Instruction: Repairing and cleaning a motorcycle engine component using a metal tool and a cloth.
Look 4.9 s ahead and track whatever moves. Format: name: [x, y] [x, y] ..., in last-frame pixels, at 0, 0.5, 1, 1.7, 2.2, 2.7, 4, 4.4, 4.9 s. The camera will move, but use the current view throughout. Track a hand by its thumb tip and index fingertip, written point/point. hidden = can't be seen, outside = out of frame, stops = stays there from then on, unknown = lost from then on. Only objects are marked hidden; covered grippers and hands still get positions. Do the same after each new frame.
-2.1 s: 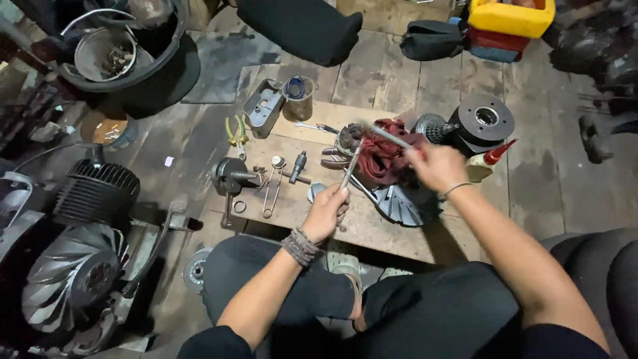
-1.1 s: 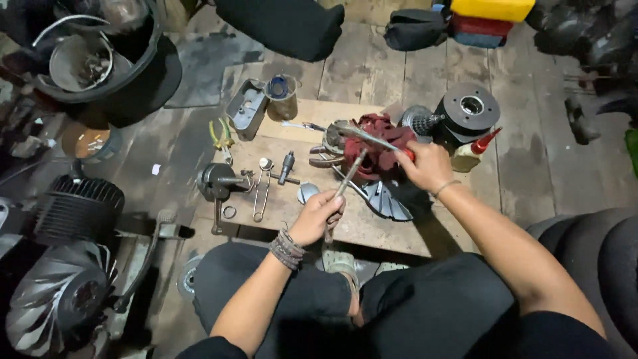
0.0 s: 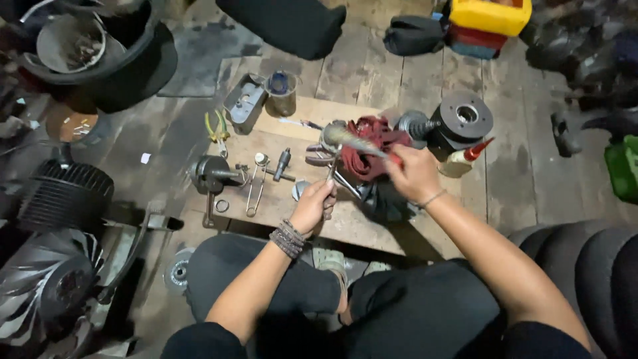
wire brush with red handle: [369, 149] [358, 163] [354, 173] [376, 142] [354, 162] [344, 174] [352, 169] [363, 158] [357, 167]
left hand: [331, 179]/[334, 193] [334, 181]/[336, 196] [336, 184]/[337, 197] [328, 177]/[330, 189] [329, 179]/[330, 187] [335, 184]/[337, 194] [338, 190]/[337, 201] [331, 183]/[332, 192] [341, 187]/[344, 192]
right hand: [385, 162]/[390, 159] [372, 171]/[384, 167] [367, 176]/[380, 173] [392, 158]/[401, 158] [371, 170]/[384, 168] [363, 176]/[374, 170] [365, 177]/[377, 171] [372, 171]/[384, 169] [372, 172]/[378, 166]

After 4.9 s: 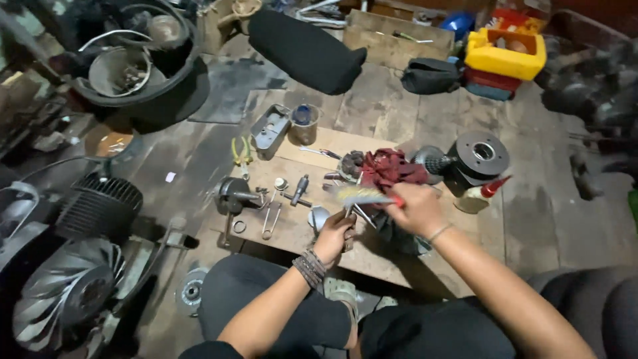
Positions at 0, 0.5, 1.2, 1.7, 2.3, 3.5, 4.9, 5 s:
wire brush with red handle: [371, 198] [362, 201] [379, 177] [385, 175] [402, 167] [394, 173] [369, 188] [394, 168]
slender metal rod: [349, 209] [356, 211] [352, 216] [339, 208] [338, 195] [350, 191] [352, 193] [353, 197]
left hand: [355, 216]/[357, 221] [357, 226]/[357, 230] [352, 225]/[352, 236] [340, 215]/[339, 226] [340, 206]/[338, 219] [351, 199]/[350, 209] [359, 201]/[358, 209] [353, 205]/[353, 214]
right hand: [386, 204]/[392, 198] [382, 204]/[393, 201] [397, 193]/[401, 189] [399, 194]/[403, 190] [411, 190]/[414, 188] [408, 194]/[411, 188] [392, 211]/[396, 201] [408, 190]/[414, 187]

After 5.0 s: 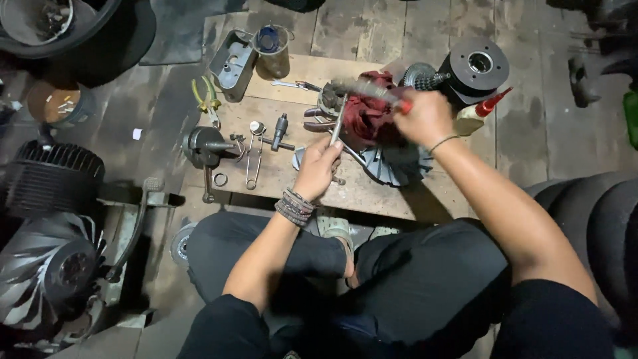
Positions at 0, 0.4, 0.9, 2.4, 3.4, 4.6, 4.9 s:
wire brush with red handle: [380, 94] [372, 110] [386, 94] [403, 82] [384, 94] [390, 90] [349, 135]
slender metal rod: [336, 133] [341, 131] [342, 131] [332, 119] [328, 116] [330, 124] [333, 121]
right hand: [397, 117]/[403, 113] [391, 132]/[397, 128] [396, 118]/[401, 116] [416, 112]/[416, 105] [394, 118]/[394, 111] [407, 115]/[405, 104] [380, 138]/[374, 127]

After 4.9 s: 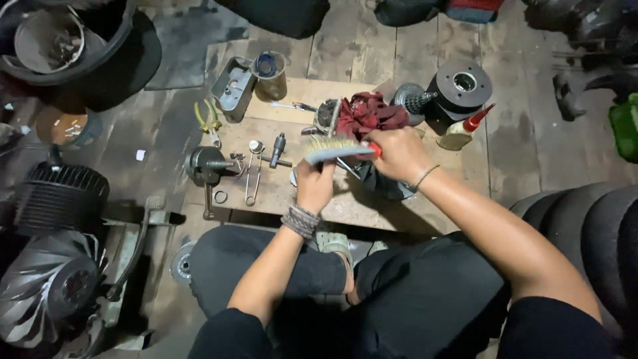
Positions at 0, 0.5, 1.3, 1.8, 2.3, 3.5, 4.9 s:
wire brush with red handle: [345, 151] [356, 139] [385, 114] [366, 127] [378, 116] [356, 130] [398, 101]
slender metal rod: [329, 138] [342, 143] [339, 140] [327, 147] [330, 141] [334, 150] [328, 139]
left hand: [332, 157]/[333, 155] [343, 159]/[342, 162] [338, 157]/[335, 159] [332, 155]/[329, 157] [330, 154]/[327, 157] [334, 164]/[331, 168] [326, 155]/[327, 158]
right hand: [375, 153]/[369, 143] [381, 152]/[379, 142] [390, 138]/[391, 137] [386, 149]/[388, 146] [385, 140]/[386, 140] [373, 147]/[371, 138] [400, 118]/[406, 130]

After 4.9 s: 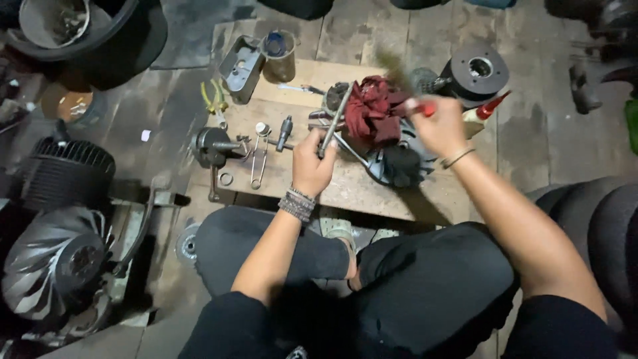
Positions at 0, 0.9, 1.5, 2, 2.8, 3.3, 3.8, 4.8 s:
wire brush with red handle: [407, 87] [402, 89] [384, 106] [380, 106] [350, 120] [350, 125] [344, 129] [355, 117]
slender metal rod: [334, 124] [327, 131] [314, 119] [310, 125] [332, 137] [335, 135] [334, 138] [328, 137]
left hand: [331, 141]/[333, 144] [328, 143]/[329, 148] [316, 135]/[318, 141] [314, 135]/[313, 142] [331, 142]/[333, 156] [336, 146]/[334, 152] [336, 148]/[331, 153] [332, 143]/[334, 146]
right hand: [408, 104]/[414, 117] [416, 113]/[418, 115] [398, 131]/[399, 129] [396, 133]/[397, 128] [374, 135]/[374, 128] [371, 137]/[374, 137] [368, 140]/[373, 140] [367, 143]/[379, 142]

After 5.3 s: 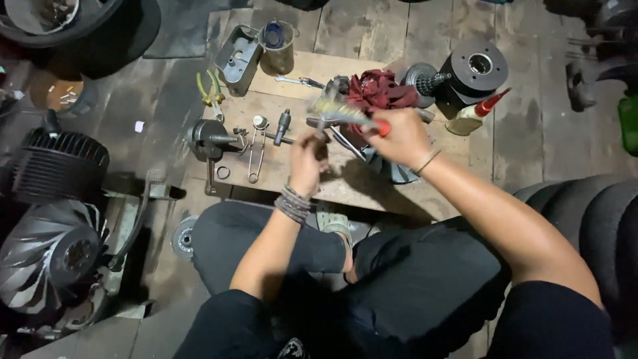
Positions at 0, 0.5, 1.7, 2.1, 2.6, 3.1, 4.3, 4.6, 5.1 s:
wire brush with red handle: [354, 117] [371, 103] [369, 113] [351, 126] [356, 125] [353, 136] [382, 109] [350, 132] [357, 126]
slender metal rod: [321, 130] [319, 122] [319, 119] [342, 135] [341, 134] [333, 132] [326, 135] [344, 143] [343, 143]
left hand: [318, 136]/[322, 135] [322, 135]/[326, 144] [317, 138]/[327, 139] [348, 146]/[352, 143] [342, 148]/[346, 151] [343, 148]/[340, 143] [329, 145]/[336, 152] [357, 154]/[358, 148] [343, 158]/[349, 164]
right hand: [367, 137]/[376, 135] [385, 133]/[391, 133] [389, 134]/[393, 128] [370, 135]/[384, 134] [373, 136]/[390, 137] [377, 146]/[382, 139] [409, 127]/[416, 123] [376, 139]/[387, 133] [379, 140]/[385, 134]

